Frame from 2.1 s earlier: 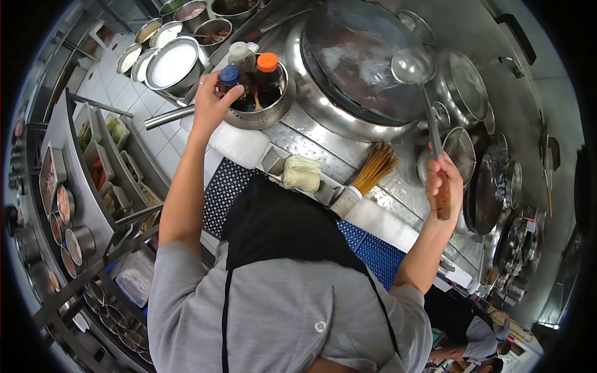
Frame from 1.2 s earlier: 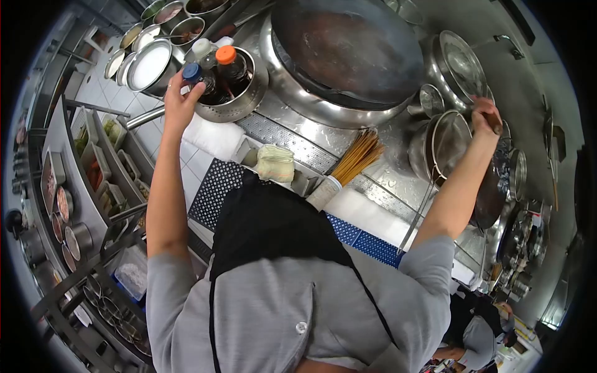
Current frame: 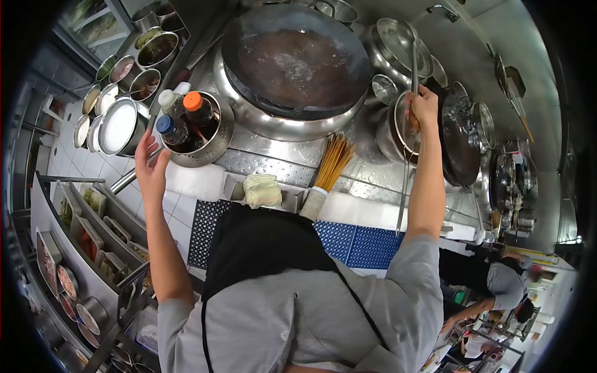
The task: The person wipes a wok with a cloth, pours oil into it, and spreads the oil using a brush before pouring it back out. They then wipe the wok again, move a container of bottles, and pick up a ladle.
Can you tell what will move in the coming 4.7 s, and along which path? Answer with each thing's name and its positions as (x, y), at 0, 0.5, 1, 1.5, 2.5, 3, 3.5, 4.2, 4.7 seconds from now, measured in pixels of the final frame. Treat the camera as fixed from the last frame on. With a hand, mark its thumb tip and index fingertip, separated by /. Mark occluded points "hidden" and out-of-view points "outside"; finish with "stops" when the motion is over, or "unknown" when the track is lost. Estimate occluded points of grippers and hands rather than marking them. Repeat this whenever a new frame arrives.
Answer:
steel ladle with wooden handle: (414, 75) (431, 74) (380, 87) (361, 118) (351, 189) (336, 185) stops
blue-capped sauce bottle: (174, 132) (174, 132) (174, 132) (174, 132) (174, 130) (167, 128) (166, 134) (268, 152) (261, 155)
orange-capped dark sauce bottle: (200, 114) (200, 114) (200, 114) (200, 114) (200, 114) (199, 119) (231, 109) (309, 161) (316, 164)
left hand: (166, 150)/(149, 131) (159, 178)/(141, 164) (161, 157)/(149, 143) (152, 145)/(149, 133) (168, 132)/(166, 105) (163, 125)/(152, 111) (155, 131)/(144, 112) (269, 160)/(275, 139) (175, 101)/(172, 78)
right hand: (409, 93)/(408, 90) (436, 73)/(421, 67) (423, 112)/(395, 100) (359, 169)/(374, 144) (344, 229)/(357, 219) (184, 117)/(194, 95) (235, 104)/(252, 79) (313, 165)/(326, 150) (255, 157)/(267, 141)

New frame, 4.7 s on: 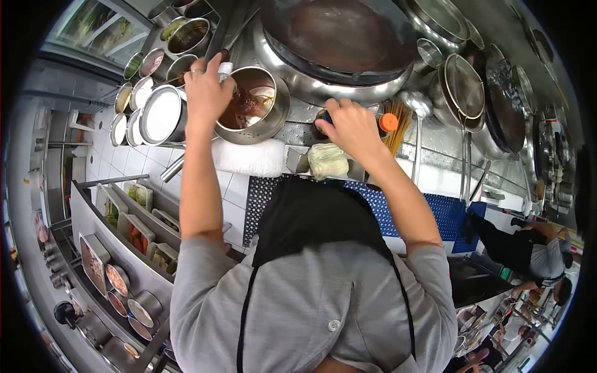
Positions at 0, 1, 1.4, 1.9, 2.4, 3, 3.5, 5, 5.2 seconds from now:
steel ladle with wooden handle: (418, 149) (418, 149) (417, 154) (430, 82) (419, 71) (446, 63) (424, 68) (440, 132) (427, 150)
blue-capped sauce bottle: (324, 124) (349, 122) stops
white-capped clear bottle: (224, 82) (313, 117) (307, 114) stops
round stainless steel container: (250, 102) (250, 102) (250, 102) (246, 100) outside (339, 30) (327, 1) (339, 17) (343, 25)
left hand: (225, 76)/(218, 55) (316, 120)/(322, 103) (300, 114)/(300, 93) (214, 112)/(213, 120) (262, 1)/(255, 3) (313, 19)/(310, 21) outside (316, 11)/(305, 9) (322, 25)/(314, 24)
right hand: (322, 124)/(333, 108) (417, 179)/(421, 172) (416, 191)/(425, 180) (420, 97)/(419, 92) (417, 84)/(403, 85) (432, 96)/(426, 80) (410, 91)/(408, 93) (428, 178)/(440, 162) (416, 189)/(429, 175)

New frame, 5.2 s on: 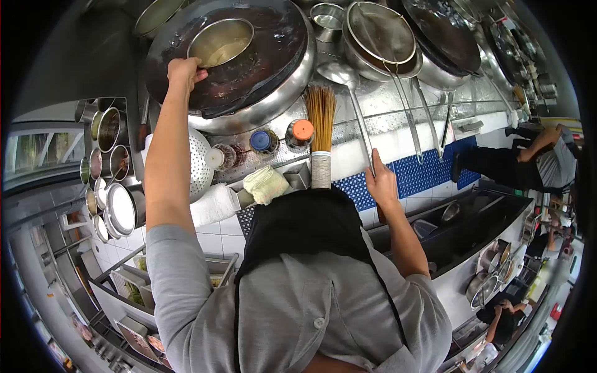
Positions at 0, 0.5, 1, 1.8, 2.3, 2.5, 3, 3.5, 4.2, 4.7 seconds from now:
round stainless steel container: (222, 46) (210, 42) (222, 40) (227, 33) (228, 36) (226, 38) (222, 28) (222, 30) (219, 40) (212, 46)
bamboo wok brush: (321, 138) (330, 142) (241, 49) (241, 58) (241, 60) (243, 49) (239, 55) (236, 58) (237, 40) (217, 39)
left hand: (200, 60)/(195, 62) (196, 57)/(192, 56) (194, 54)/(191, 42) (212, 33)/(220, 19) (207, 41)/(215, 23) (210, 32)/(219, 16) (201, 48)/(197, 16) (205, 47)/(200, 16) (193, 54)/(195, 40) (185, 51)/(181, 43)
right hand: (368, 168)/(377, 148) (344, 173)/(348, 149) (264, 55)/(258, 38) (257, 58)/(248, 50) (257, 60)/(248, 53) (260, 61)/(255, 52) (249, 58)/(248, 50) (244, 58)/(244, 50) (258, 47)/(250, 41) (230, 32)/(226, 25)

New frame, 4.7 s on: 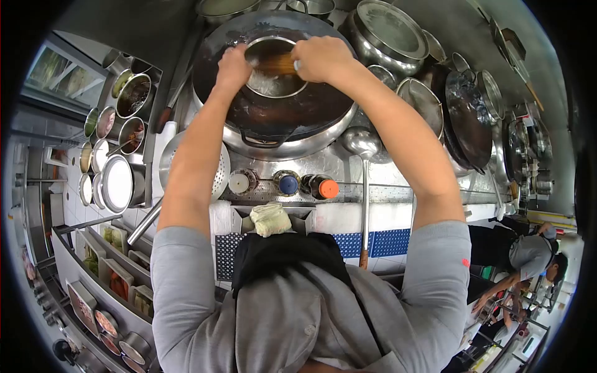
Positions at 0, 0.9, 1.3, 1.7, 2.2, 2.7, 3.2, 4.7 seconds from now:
round stainless steel container: (274, 68) (274, 67) (279, 54) (279, 65) (273, 63) (273, 68) (275, 67) (289, 66)
bamboo wok brush: (285, 65) (298, 97) (304, 90) (301, 95) (313, 78) (299, 74) (290, 62) (304, 85)
left hand: (246, 60)/(245, 49) (281, 55)/(292, 47) (274, 71)/(267, 45) (267, 59)/(281, 42) (245, 55)/(251, 41) (241, 55)/(245, 42) (251, 47)/(259, 34) (270, 62)/(295, 46)
right hand: (304, 69)/(302, 59) (316, 103)/(313, 93) (318, 99)/(315, 89) (316, 108)/(317, 99) (331, 107)/(330, 99) (322, 75)/(324, 67) (311, 72)/(309, 62) (315, 100)/(315, 92)

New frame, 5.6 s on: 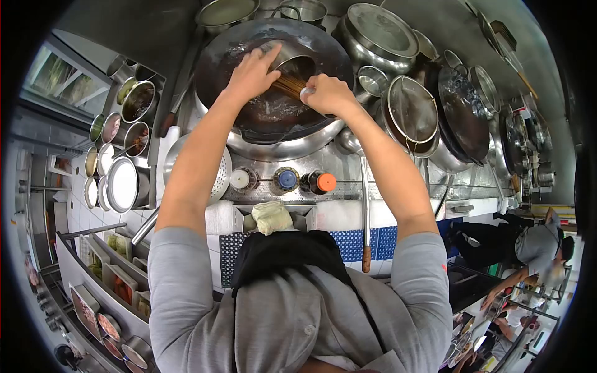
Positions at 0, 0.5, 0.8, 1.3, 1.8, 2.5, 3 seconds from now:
round stainless steel container: (286, 62) (280, 68) (281, 66) (287, 66) (292, 70) (274, 73) (290, 74)
bamboo wok brush: (297, 90) (291, 94) (282, 97) (292, 96) (285, 100) (291, 71) (289, 101)
left hand: (266, 70)/(280, 45) (270, 65)/(286, 51) (256, 77)/(275, 52) (263, 75)/(275, 51) (275, 66)/(285, 50) (240, 67)/(246, 51) (284, 65)/(294, 54)
right hand: (306, 97)/(308, 89) (307, 103)/(307, 96) (284, 104)/(291, 99) (301, 102)/(305, 93) (297, 117)/(298, 109) (308, 85)/(308, 80) (299, 107)/(302, 100)

